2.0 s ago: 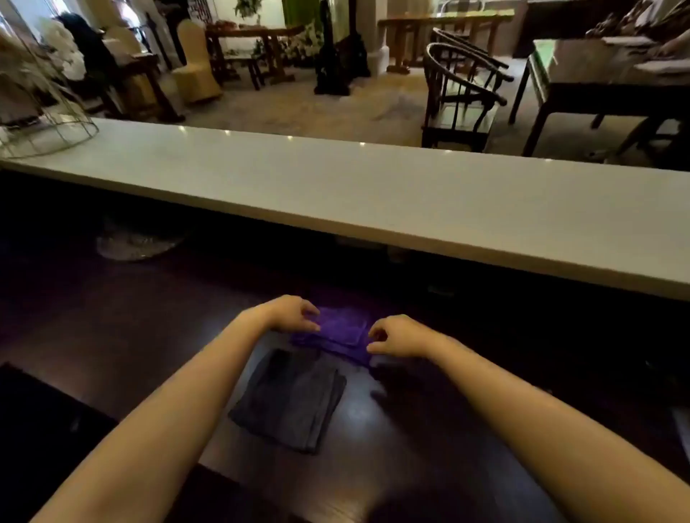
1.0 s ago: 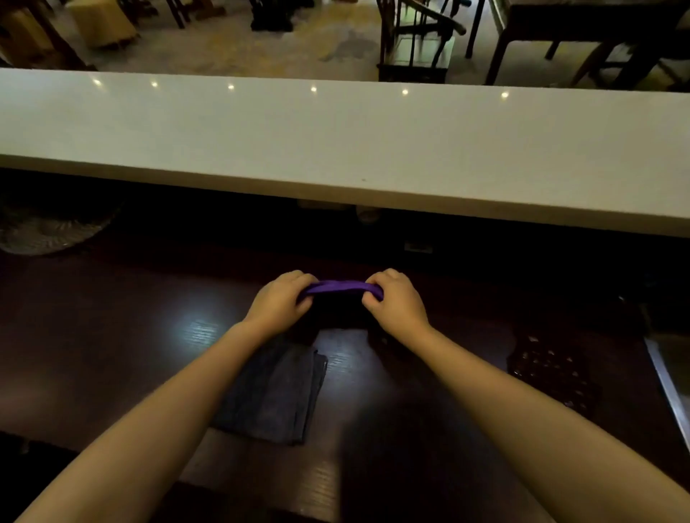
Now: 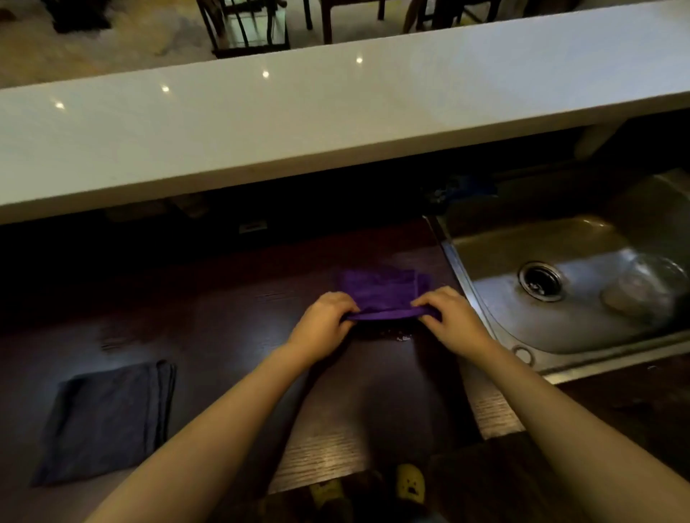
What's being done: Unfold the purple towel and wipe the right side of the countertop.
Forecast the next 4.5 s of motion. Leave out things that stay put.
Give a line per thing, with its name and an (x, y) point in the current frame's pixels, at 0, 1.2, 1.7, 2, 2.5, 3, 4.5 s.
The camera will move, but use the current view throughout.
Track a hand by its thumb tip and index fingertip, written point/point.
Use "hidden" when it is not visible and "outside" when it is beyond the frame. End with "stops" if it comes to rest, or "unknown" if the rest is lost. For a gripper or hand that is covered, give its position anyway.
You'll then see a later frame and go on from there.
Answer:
purple towel: (384, 295) (370, 268) (400, 277) (396, 284) (364, 285) (411, 271) (300, 316)
left hand: (349, 323)/(354, 314) (304, 306)/(291, 280) (305, 306)/(292, 279) (304, 306)/(292, 279) (305, 306)/(292, 280) (304, 306)/(292, 280) (233, 323)/(227, 296)
right hand: (421, 322)/(413, 309) (351, 276)/(344, 256) (391, 283)/(386, 267) (373, 303)/(368, 273) (346, 304)/(333, 280) (392, 290)/(380, 264) (271, 334)/(275, 302)

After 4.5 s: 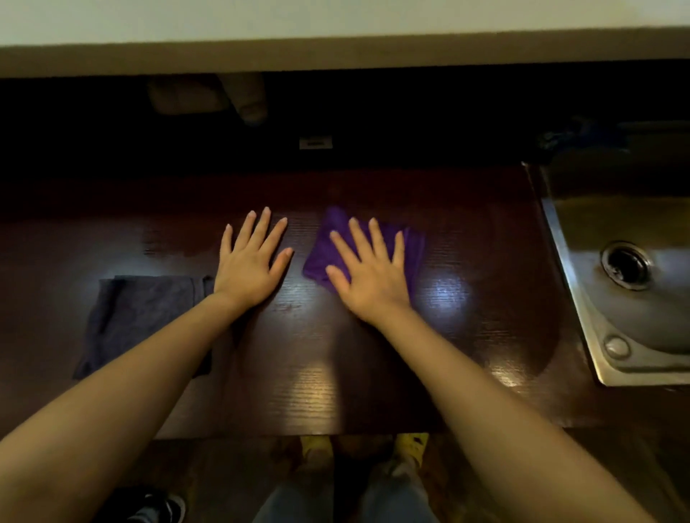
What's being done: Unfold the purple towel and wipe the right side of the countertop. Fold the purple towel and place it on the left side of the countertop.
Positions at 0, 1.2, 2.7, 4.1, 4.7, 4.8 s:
purple towel: (363, 254) (335, 342) (396, 229) (541, 347) (500, 319) (460, 300)
left hand: (288, 250)/(281, 218) (216, 276)/(209, 242) (204, 283)/(199, 252) (507, 319)/(499, 283) (463, 304)/(462, 290) (423, 290)/(420, 273)
right hand: (329, 269)/(335, 235) (298, 373)/(296, 324) (358, 237)/(364, 206) (521, 353)/(509, 305) (507, 279)/(520, 269) (474, 266)/(479, 254)

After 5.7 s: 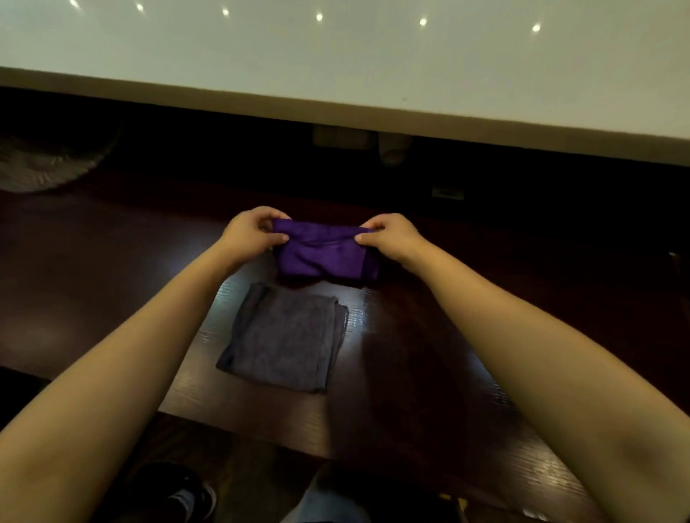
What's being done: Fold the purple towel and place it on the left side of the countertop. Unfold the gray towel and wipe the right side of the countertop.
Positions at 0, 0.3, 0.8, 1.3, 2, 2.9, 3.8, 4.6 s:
gray towel: (285, 338) (285, 338) (337, 350) (368, 327) (397, 369) (430, 393) (661, 477) (674, 383)
left hand: (284, 242)/(290, 224) (291, 253)/(282, 224) (323, 340)/(326, 313) (291, 316)/(284, 286) (321, 323)/(313, 289) (357, 330)/(347, 297) (424, 346)/(409, 310) (422, 346)/(409, 309)
right hand: (356, 240)/(359, 236) (358, 242)/(355, 220) (341, 373)/(343, 345) (335, 355)/(332, 314) (359, 397)/(359, 351) (385, 404)/(401, 355) (608, 447)/(649, 428) (626, 371)/(650, 340)

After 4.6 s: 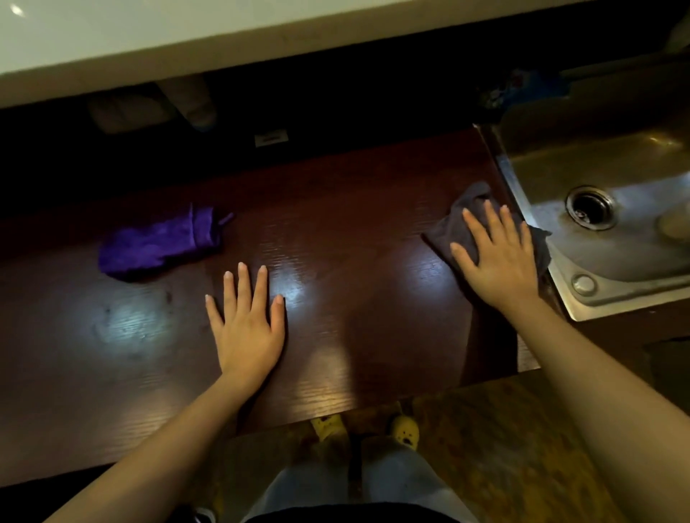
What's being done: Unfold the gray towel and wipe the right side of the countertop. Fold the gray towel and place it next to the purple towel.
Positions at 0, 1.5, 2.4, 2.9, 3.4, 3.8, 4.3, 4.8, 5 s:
gray towel: (487, 237) (272, 212) (442, 186) (493, 270) (408, 344) (344, 346) (317, 359) (284, 336) (285, 338)
left hand: (277, 297)/(259, 268) (258, 329)/(230, 298) (327, 266)/(304, 231) (329, 267)/(304, 232) (326, 266)/(304, 233) (323, 301)/(325, 282) (300, 330)/(308, 303) (232, 392)/(264, 376) (206, 343)/(231, 331)
right hand: (454, 244)/(469, 210) (244, 230)/(237, 198) (412, 191)/(420, 163) (462, 273)/(477, 241) (368, 354)/(388, 311) (293, 370)/(310, 316) (345, 342)/(347, 324) (314, 370)/(314, 344) (267, 361)/(263, 330)

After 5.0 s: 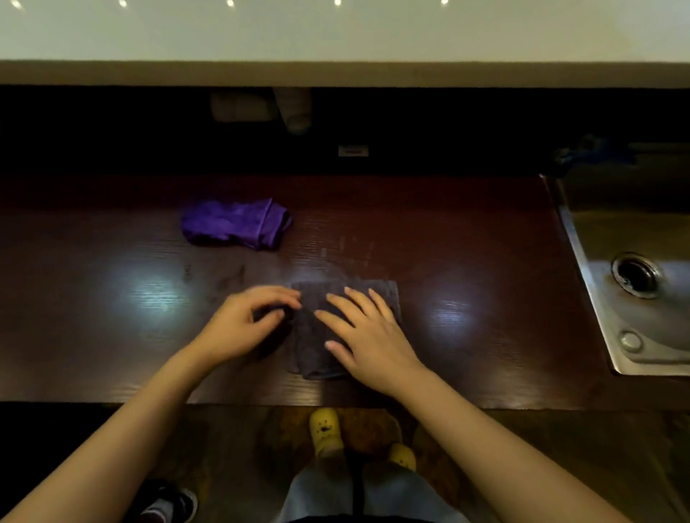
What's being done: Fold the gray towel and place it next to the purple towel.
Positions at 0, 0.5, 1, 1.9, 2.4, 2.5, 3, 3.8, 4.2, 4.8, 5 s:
gray towel: (345, 327) (338, 288) (326, 241) (392, 237) (457, 361) (463, 343) (491, 261) (534, 231) (553, 294) (442, 345) (401, 335)
left hand: (282, 313)/(304, 308) (266, 229)/(261, 204) (266, 225)/(265, 203) (336, 276)/(329, 245) (387, 283)/(378, 253) (387, 285)/(377, 255) (398, 291)/(389, 259) (431, 292)/(420, 261) (428, 295)/(419, 264) (389, 295)/(385, 274) (339, 289)/(335, 269)
right hand: (328, 343)/(325, 316) (302, 307)/(299, 270) (293, 255)/(296, 225) (360, 243)/(365, 212) (419, 372)/(426, 330) (426, 350)/(431, 310) (454, 263)/(463, 232) (505, 231)/(502, 202) (521, 299)/(521, 263) (400, 353)/(414, 312) (360, 346)/(368, 305)

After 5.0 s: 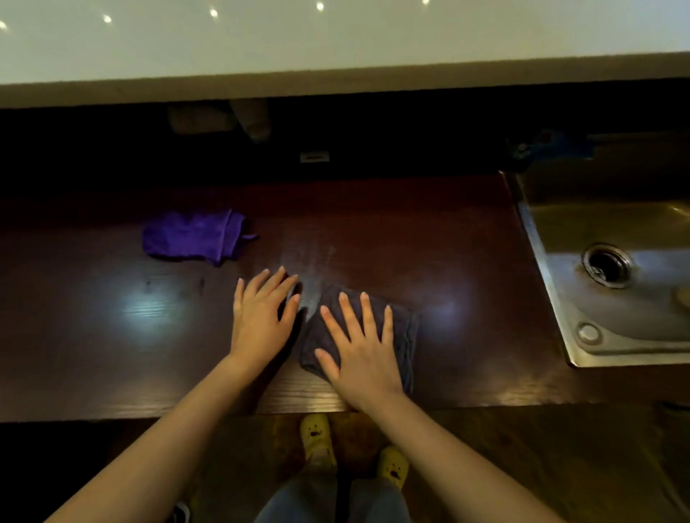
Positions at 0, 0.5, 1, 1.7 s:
gray towel: (360, 339) (289, 249) (274, 310) (222, 361)
left hand: (296, 296)/(294, 275) (215, 247)/(214, 224) (215, 282)/(220, 259) (192, 332)/(195, 313)
right hand: (318, 351)/(328, 310) (257, 256)/(259, 227) (232, 328)/(243, 288) (255, 343)/(249, 323)

